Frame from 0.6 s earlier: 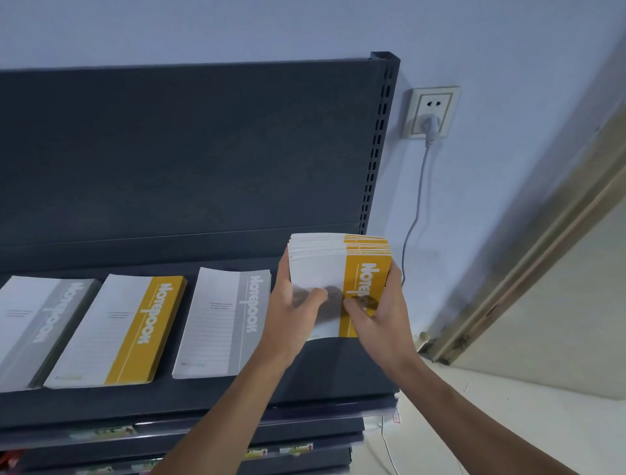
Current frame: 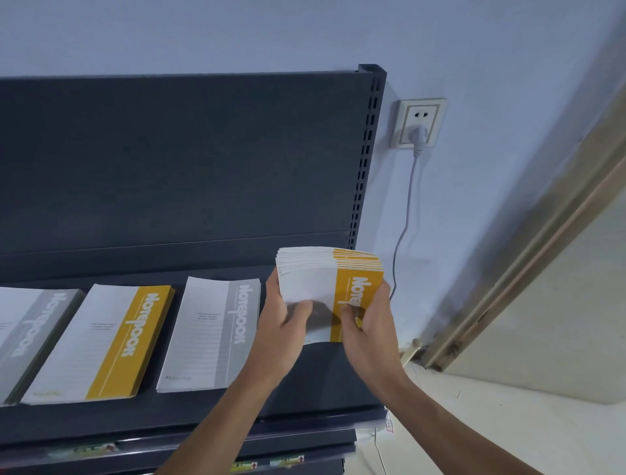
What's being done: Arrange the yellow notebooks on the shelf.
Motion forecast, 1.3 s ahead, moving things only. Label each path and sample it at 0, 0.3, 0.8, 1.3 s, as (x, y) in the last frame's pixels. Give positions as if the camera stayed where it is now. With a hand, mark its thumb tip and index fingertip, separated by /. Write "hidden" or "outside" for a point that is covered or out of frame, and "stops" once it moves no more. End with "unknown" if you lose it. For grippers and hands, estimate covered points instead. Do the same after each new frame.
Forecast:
stack of yellow and white notebooks: (328, 297) (326, 300) (329, 327) (329, 330)
left hand: (310, 298)/(295, 267) (305, 289)/(295, 274) (311, 299)/(293, 304) (312, 301)/(292, 303)
right hand: (346, 300)/(358, 278) (351, 297)/(350, 274) (349, 315)/(349, 315) (338, 313)/(349, 313)

